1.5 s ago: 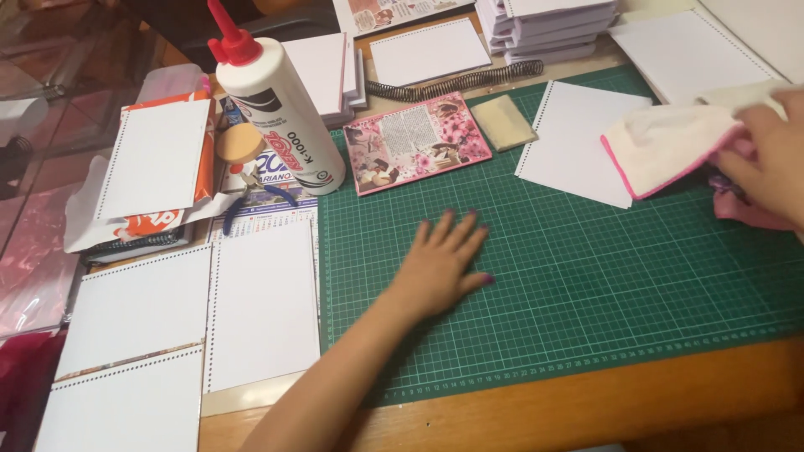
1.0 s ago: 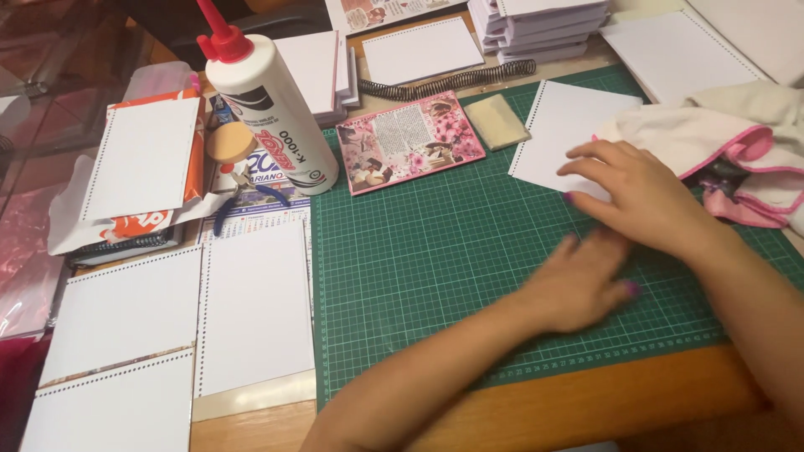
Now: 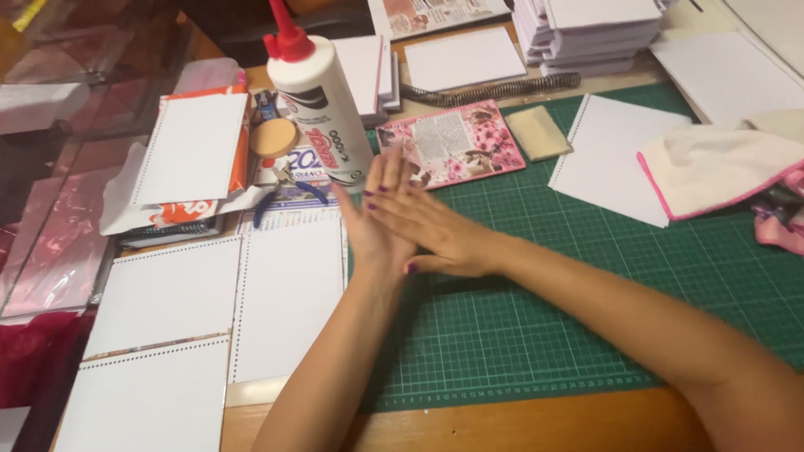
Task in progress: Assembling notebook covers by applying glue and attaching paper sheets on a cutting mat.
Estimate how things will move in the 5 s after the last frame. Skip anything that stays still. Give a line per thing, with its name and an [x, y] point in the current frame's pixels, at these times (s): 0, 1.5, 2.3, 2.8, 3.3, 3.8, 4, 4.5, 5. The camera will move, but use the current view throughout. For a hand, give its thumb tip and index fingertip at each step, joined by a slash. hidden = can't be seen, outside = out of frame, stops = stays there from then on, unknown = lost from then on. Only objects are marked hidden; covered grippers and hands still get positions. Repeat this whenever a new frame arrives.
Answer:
pink floral notebook cover: [452, 144] [444, 145] [440, 137] [437, 141] [456, 139] [502, 255] [494, 260] stops
pink-edged notebook cover with grey centre: hidden hidden [389, 164] [396, 176] [445, 154] stops
left hand: [327, 188]/[381, 159] [430, 188]/[416, 164] [411, 174]/[381, 156] [430, 172]/[440, 173] [478, 182]/[493, 142] [573, 303]/[583, 239] [569, 320]/[572, 254] [562, 305]/[566, 257] [563, 304]/[565, 257]
right hand: [400, 274]/[368, 214] [482, 160]/[483, 131] [469, 159]/[467, 135] [472, 148]/[467, 131] [524, 97]/[484, 65] [558, 201]/[537, 174] [560, 206]/[553, 178] [588, 207]/[584, 170] [577, 189]/[580, 162]

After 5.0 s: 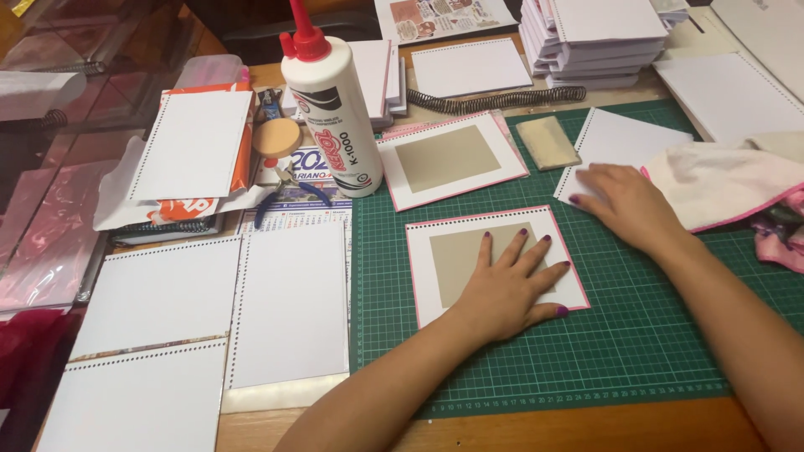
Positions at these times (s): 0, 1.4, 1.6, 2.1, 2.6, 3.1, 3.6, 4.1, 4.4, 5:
white cloth with pink trim: [729, 182] [788, 217] [710, 213] stops
pink floral notebook cover: [492, 266] [490, 267] [491, 266] [489, 266] [489, 273] [494, 299] [493, 249] stops
white hole-punched paper sheet: [618, 148] [618, 148] [618, 148] [624, 159] [618, 161] [519, 221] [489, 256] [489, 245] [493, 254] [481, 229]
left hand: [563, 313]/[566, 266] [561, 311]/[565, 264] [561, 310]/[564, 264] [560, 310]/[564, 264] [559, 317]/[569, 266] [413, 210]/[403, 181] [438, 270]/[428, 216] [446, 283]/[447, 220] [446, 279]/[432, 210] [422, 239]/[433, 230]
right hand: [577, 199]/[580, 173] [675, 223]/[671, 190] [612, 209]/[609, 174] [557, 198]/[554, 180] [596, 157]/[580, 131] [582, 187]/[585, 155] [554, 235]/[559, 187] [582, 214]/[579, 178] [565, 228]/[573, 165] [558, 223]/[552, 198]

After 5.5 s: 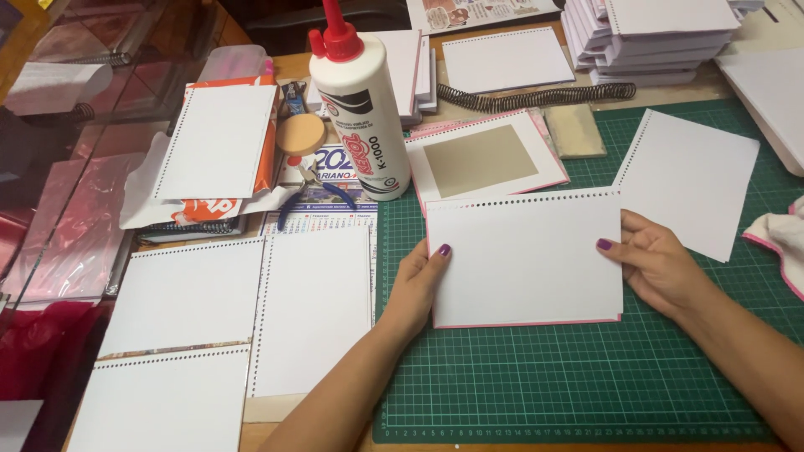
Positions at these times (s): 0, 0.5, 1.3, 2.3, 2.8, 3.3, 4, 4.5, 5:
pink floral notebook cover: [525, 260] [524, 260] [523, 261] [526, 262] [525, 263] [527, 265] [539, 275] [533, 280] [535, 281]
white hole-punched paper sheet: [525, 256] [524, 257] [523, 258] [526, 260] [526, 261] [527, 262] [539, 273] [535, 277] [537, 280]
left hand: [446, 248]/[459, 241] [443, 247]/[458, 240] [443, 247]/[458, 240] [444, 247]/[459, 237] [445, 248]/[459, 238] [445, 248]/[457, 243] [494, 302]/[495, 257] [497, 310]/[495, 262] [494, 308]/[492, 263]

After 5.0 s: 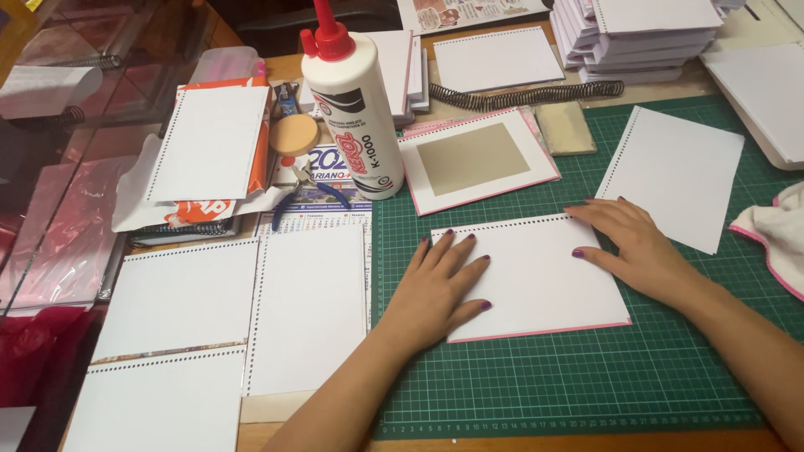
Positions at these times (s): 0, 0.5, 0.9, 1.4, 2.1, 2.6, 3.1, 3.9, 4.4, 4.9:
pink floral notebook cover: [528, 276] [528, 277] [523, 282] [526, 283] [522, 282] [524, 292] stops
white hole-punched paper sheet: [529, 275] [530, 274] [524, 280] [534, 272] [537, 164] [491, 172] [488, 174] [527, 157] stops
white glue bottle with red nozzle: [356, 117] [356, 117] [356, 117] [356, 117] [356, 117] [356, 117] [356, 117] [424, 136] [489, 106] [519, 91]
left hand: [487, 304]/[485, 259] [495, 317]/[488, 256] [490, 310]/[481, 246] [489, 310]/[477, 239] [499, 321]/[506, 262] [498, 341]/[511, 287] [421, 217]/[379, 175] [424, 145]/[438, 109] [452, 115]/[515, 100] [537, 321]/[549, 280]
right hand: [579, 253]/[568, 212] [574, 265]/[557, 214] [566, 275]/[551, 216] [598, 247]/[608, 165] [596, 159]/[603, 132] [551, 155]/[563, 116] [544, 158]/[561, 120] [544, 117]/[485, 141] [490, 174]/[467, 121] [505, 148]/[496, 108]

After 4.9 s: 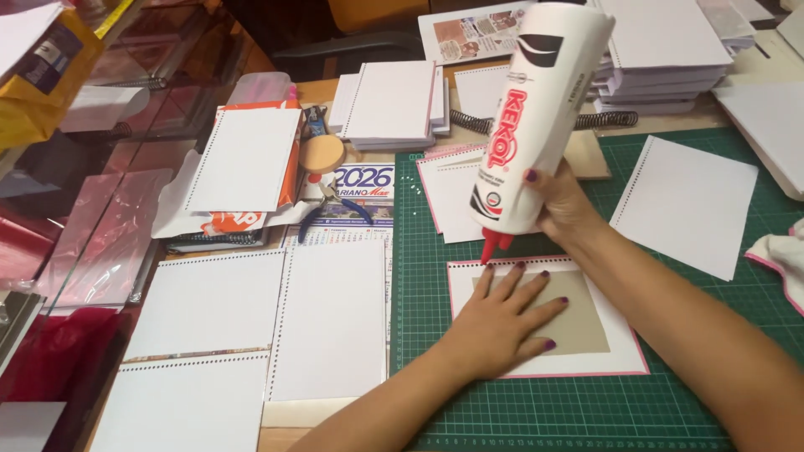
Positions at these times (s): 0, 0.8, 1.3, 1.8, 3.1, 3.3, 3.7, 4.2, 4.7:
white glue bottle with red nozzle: [538, 122] [483, 137] [485, 138] [490, 138] [547, 137] [561, 136] [590, 136] [624, 135] [658, 133]
right hand: [523, 174]/[515, 136] [471, 189]/[465, 147] [471, 188]/[463, 151] [475, 189]/[466, 154] [528, 189]/[526, 145] [539, 189]/[537, 146] [565, 188]/[563, 144] [596, 189]/[593, 143] [625, 186]/[626, 141]

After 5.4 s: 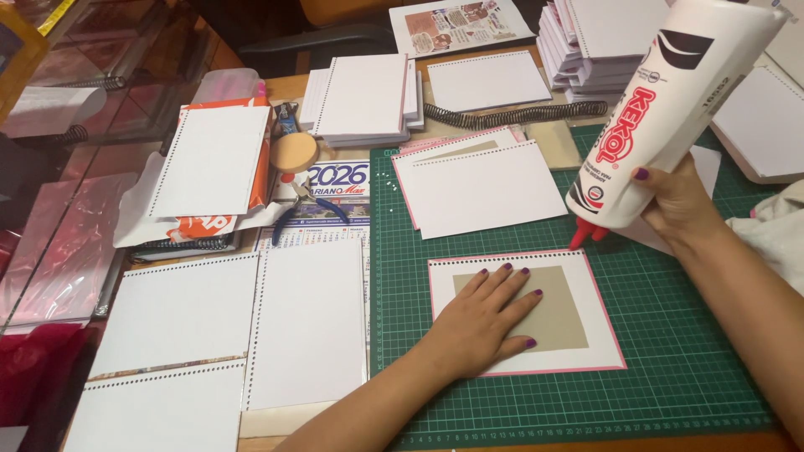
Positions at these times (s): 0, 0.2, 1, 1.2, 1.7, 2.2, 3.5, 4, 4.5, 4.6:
white glue bottle with red nozzle: [662, 116] [667, 116] [673, 89] [606, 88] [481, 135] [488, 139] [596, 134] [657, 132] [690, 130] [694, 132]
right hand: [633, 172]/[631, 123] [638, 173]/[635, 126] [659, 142]/[652, 93] [588, 143]/[579, 98] [452, 178]/[471, 137] [456, 177]/[478, 135] [551, 171]/[581, 129] [614, 172]/[633, 133] [648, 171]/[665, 134] [653, 171]/[668, 135]

